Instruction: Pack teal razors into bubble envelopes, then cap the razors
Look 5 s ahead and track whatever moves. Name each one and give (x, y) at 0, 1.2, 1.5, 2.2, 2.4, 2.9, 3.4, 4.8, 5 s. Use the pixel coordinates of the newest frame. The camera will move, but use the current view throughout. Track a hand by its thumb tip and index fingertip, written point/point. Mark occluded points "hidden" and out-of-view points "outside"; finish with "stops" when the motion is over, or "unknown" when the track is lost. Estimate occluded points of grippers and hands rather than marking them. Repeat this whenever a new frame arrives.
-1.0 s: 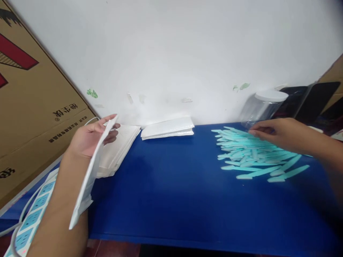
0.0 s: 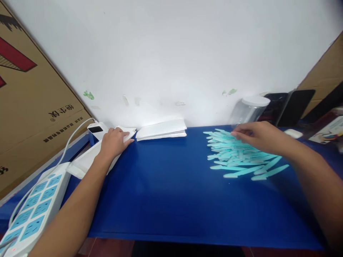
white bubble envelope: (101, 152) (111, 147) (112, 147) (113, 147) (114, 146) (113, 146) (110, 144) stops
white bubble envelope: (162, 128) (162, 128) (162, 128) (162, 128) (162, 128) (162, 128) (162, 128) (192, 153) (199, 149)
white bubble envelope: hidden hidden hidden hidden hidden hidden hidden (176, 156) (179, 165)
left hand: (131, 138)/(128, 134) (130, 140)/(117, 135) (130, 140)/(116, 135) (128, 144)/(111, 133) (128, 143)/(110, 132) (131, 141)/(112, 134) (156, 139)/(156, 127) (201, 194)/(203, 174) (182, 156)/(179, 156)
right hand: (231, 134)/(233, 138) (226, 138)/(228, 141) (226, 139)/(227, 142) (224, 140)/(225, 143) (224, 140)/(225, 143) (223, 140)/(225, 144) (219, 139)/(220, 143) (191, 156)/(196, 164) (202, 143)/(199, 149)

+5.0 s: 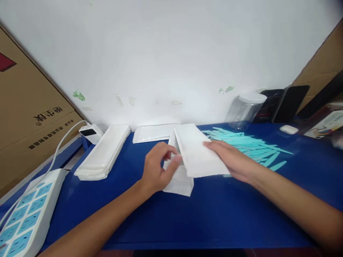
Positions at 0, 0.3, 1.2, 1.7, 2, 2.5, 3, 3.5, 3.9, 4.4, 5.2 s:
white bubble envelope: (198, 150) (214, 171) (161, 147) (160, 145) (159, 140) (154, 132) (155, 134) (156, 135) stops
bunch of teal razors: hidden hidden hidden hidden (212, 142) (218, 132) (242, 139) (243, 142) hidden hidden hidden
left hand: (181, 158)/(178, 158) (161, 138)/(186, 149) (160, 143)/(152, 130) (147, 133)/(146, 130) (137, 125)/(147, 125) (132, 125)/(140, 125) (135, 126)/(142, 126) stops
right hand: (201, 143)/(198, 150) (202, 149)/(194, 165) (193, 152)/(187, 151) (195, 153)/(205, 159) (207, 134)/(212, 146) (230, 119)/(233, 126) (248, 129)/(251, 136) (248, 136)/(255, 136) (255, 145)/(257, 138) (249, 160)/(255, 153) (257, 154)/(256, 154)

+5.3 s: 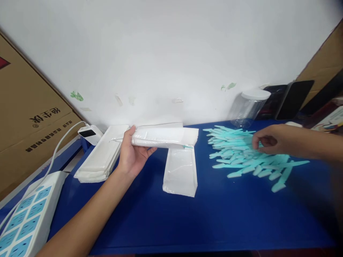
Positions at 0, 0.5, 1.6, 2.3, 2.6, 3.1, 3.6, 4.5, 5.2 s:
white bubble envelope: (158, 136) (161, 136) (152, 140) (150, 136) (155, 140) (155, 139) (162, 149) (170, 153) (159, 141)
bunch of teal razors: hidden hidden (207, 170) (238, 150) (251, 142) (252, 144) hidden hidden hidden
teal razor: hidden hidden hidden hidden hidden hidden hidden (228, 195) (239, 141)
left hand: (137, 126)/(145, 127) (137, 125)/(146, 126) (128, 121)/(139, 119) (124, 119)/(137, 122) (128, 120)/(142, 125) (128, 121)/(141, 125) (140, 131)/(147, 119) (155, 136)/(153, 125) (137, 125)/(151, 126)
right hand: (261, 153)/(259, 152) (214, 137)/(207, 142) (192, 159)/(191, 173) unknown

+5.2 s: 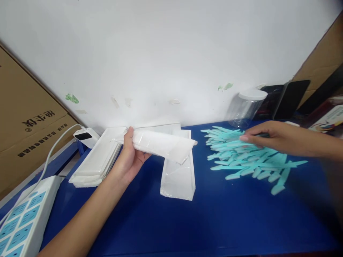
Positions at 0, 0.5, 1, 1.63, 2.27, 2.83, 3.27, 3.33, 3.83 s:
white bubble envelope: (155, 143) (152, 141) hidden hidden (59, 142) (80, 155) (85, 157) (85, 157) (85, 160)
right hand: (236, 143)/(253, 148) (248, 131)/(252, 133) (239, 130)/(241, 132) (235, 133)/(236, 135) (235, 134)/(237, 135) (230, 136)/(233, 138) stops

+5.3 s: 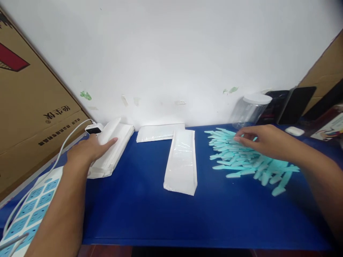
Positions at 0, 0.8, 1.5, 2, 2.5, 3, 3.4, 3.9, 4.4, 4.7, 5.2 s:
white bubble envelope: (101, 144) (105, 145) (109, 147) (109, 144) stops
white bubble envelope: (182, 161) (182, 161) (182, 161) (179, 164) (196, 174) (193, 165) (171, 143) (173, 149) (163, 149) (159, 148) (177, 151)
right hand: (233, 138)/(235, 141) (233, 139)/(234, 142) (228, 137)/(230, 141) (193, 171)/(196, 176) (197, 158)/(192, 153) (200, 153)/(190, 158) (203, 156)/(191, 149) (199, 152)/(188, 150) (195, 159)/(193, 161) (193, 162)/(197, 165) (201, 155)/(205, 153)

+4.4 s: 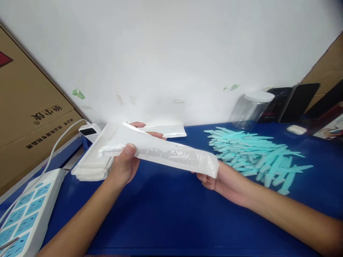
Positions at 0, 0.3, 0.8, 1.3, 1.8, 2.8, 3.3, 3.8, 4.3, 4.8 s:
white bubble envelope: (161, 151) (156, 150) (176, 153) (176, 143) (168, 137) (169, 140) (168, 140) (167, 141) (165, 148) (160, 158)
bunch of teal razors: hidden hidden hidden (227, 134) (234, 125) (255, 129) (256, 125) hidden hidden hidden
left hand: (132, 144)/(144, 127) (129, 138)/(140, 126) (150, 142)/(157, 138) (160, 144)/(164, 142) (152, 141)/(154, 138) (153, 143)/(155, 138) (152, 142)/(154, 138) (151, 141)/(154, 138) (159, 150)/(163, 145) (171, 184)/(153, 131)
right hand: (195, 161)/(193, 163) (193, 165)/(197, 168) (202, 157)/(206, 154) (219, 129)/(224, 140) (241, 117)/(249, 125) (251, 122)/(257, 128) (247, 126)/(251, 129) (251, 123)/(255, 127) (202, 150)/(192, 145) (195, 163)/(187, 165)

